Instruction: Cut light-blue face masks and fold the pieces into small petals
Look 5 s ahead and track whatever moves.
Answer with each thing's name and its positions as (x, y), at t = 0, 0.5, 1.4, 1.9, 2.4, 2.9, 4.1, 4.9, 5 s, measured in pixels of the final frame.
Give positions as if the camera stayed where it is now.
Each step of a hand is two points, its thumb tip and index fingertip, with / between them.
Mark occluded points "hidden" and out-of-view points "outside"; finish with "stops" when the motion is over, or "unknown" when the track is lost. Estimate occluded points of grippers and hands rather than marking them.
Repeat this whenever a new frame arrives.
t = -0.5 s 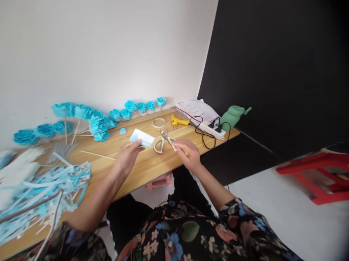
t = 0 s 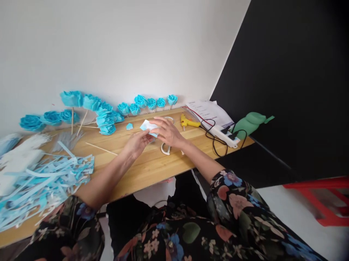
light-blue face mask piece: (149, 128) (146, 126) (142, 125) (143, 126) (144, 127) (144, 127) (149, 125) (152, 134) (151, 135)
left hand: (150, 129)/(150, 130) (145, 127)/(145, 134) (145, 129)/(145, 136) (145, 128)/(145, 134) (147, 130)/(147, 134) (147, 130)/(148, 135) stops
right hand: (156, 134)/(150, 133) (150, 133)/(149, 134) (148, 126)/(147, 127) (149, 131)/(149, 133) stops

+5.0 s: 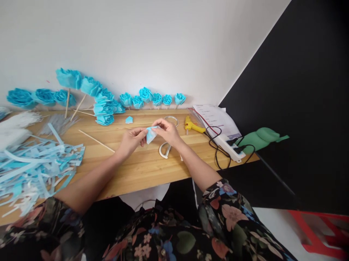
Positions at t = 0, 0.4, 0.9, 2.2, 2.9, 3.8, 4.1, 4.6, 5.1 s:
light-blue face mask piece: (151, 134) (150, 134) (149, 135) (150, 127) (149, 126) (151, 128) (150, 129) (147, 126) (146, 126)
right hand: (152, 129)/(152, 127) (156, 130)/(151, 131) (155, 126)/(146, 124) (151, 127)/(153, 129) (151, 127)/(153, 130) (152, 128)/(155, 131) (151, 130)/(154, 133) (154, 126)/(150, 119) (150, 130)/(149, 131)

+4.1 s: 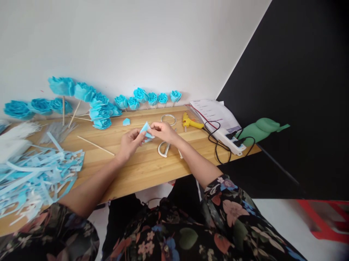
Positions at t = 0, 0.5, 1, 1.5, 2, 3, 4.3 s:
right hand: (147, 131)/(151, 134) (150, 127)/(146, 119) (147, 130)/(146, 132) (147, 130)/(145, 121) (146, 132)/(143, 126) (148, 130)/(143, 131) (147, 129)/(150, 130)

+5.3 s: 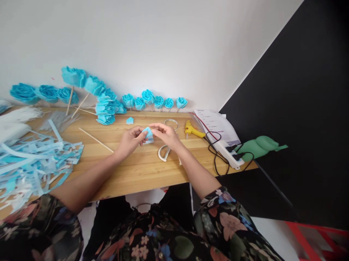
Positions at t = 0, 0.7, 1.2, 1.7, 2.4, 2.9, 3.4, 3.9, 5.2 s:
light-blue face mask piece: (147, 132) (148, 133) (144, 131) (146, 133) (152, 137) (154, 142) (154, 141) (153, 141) (153, 133)
left hand: (150, 131)/(147, 135) (151, 134)/(147, 136) (147, 131)/(145, 134) (148, 133)/(146, 135) (154, 138)/(150, 140) (159, 143)/(152, 146) (158, 143)/(152, 144) (157, 142)/(152, 144) (154, 139)/(149, 141)
right hand: (152, 130)/(148, 126) (151, 131)/(153, 134) (176, 128)/(175, 130) (172, 136)/(171, 136) (179, 132)/(176, 131) (163, 143)/(158, 141) (162, 143)/(156, 141) (161, 145)/(154, 143) (158, 138)/(154, 126)

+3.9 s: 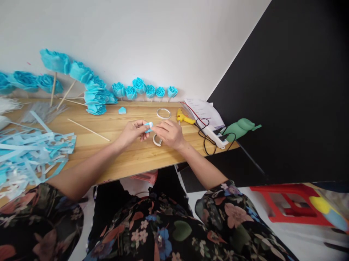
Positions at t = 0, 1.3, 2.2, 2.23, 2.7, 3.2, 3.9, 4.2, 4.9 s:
light-blue face mask piece: (149, 127) (148, 120) (142, 118) (142, 118) (145, 120) (145, 121) stops
left hand: (153, 126)/(148, 130) (150, 124)/(145, 127) (146, 119)/(142, 122) (147, 119)/(142, 122) (149, 121)/(144, 122) (149, 122)/(144, 122) (151, 123)/(150, 123) stops
right hand: (156, 130)/(149, 129) (153, 124)/(148, 114) (169, 113)/(167, 113) (168, 115)/(167, 116) (165, 121)/(164, 122) (164, 121)/(164, 122) (159, 115)/(155, 115) (155, 120)/(150, 119) (154, 122)/(148, 123)

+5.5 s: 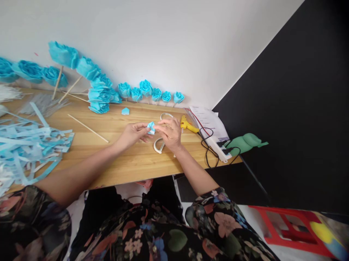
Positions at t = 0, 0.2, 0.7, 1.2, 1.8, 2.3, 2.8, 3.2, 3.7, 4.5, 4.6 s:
left hand: (154, 129)/(153, 129) (155, 130)/(153, 129) (154, 128)/(153, 128) (154, 129)/(151, 129) (155, 131)/(153, 131) (154, 129)/(153, 128) (152, 127)/(152, 125) (154, 131)/(154, 122) (152, 131)/(150, 120) (151, 126)/(145, 131) (151, 126)/(145, 131)
right hand: (157, 127)/(152, 127) (159, 128)/(151, 128) (156, 128)/(150, 129) (161, 124)/(157, 124) (159, 125)/(156, 125) (156, 126)/(153, 126) (161, 123)/(156, 118) (152, 130)/(151, 118) (158, 123)/(155, 113) (157, 122)/(155, 120) (155, 124)/(153, 125)

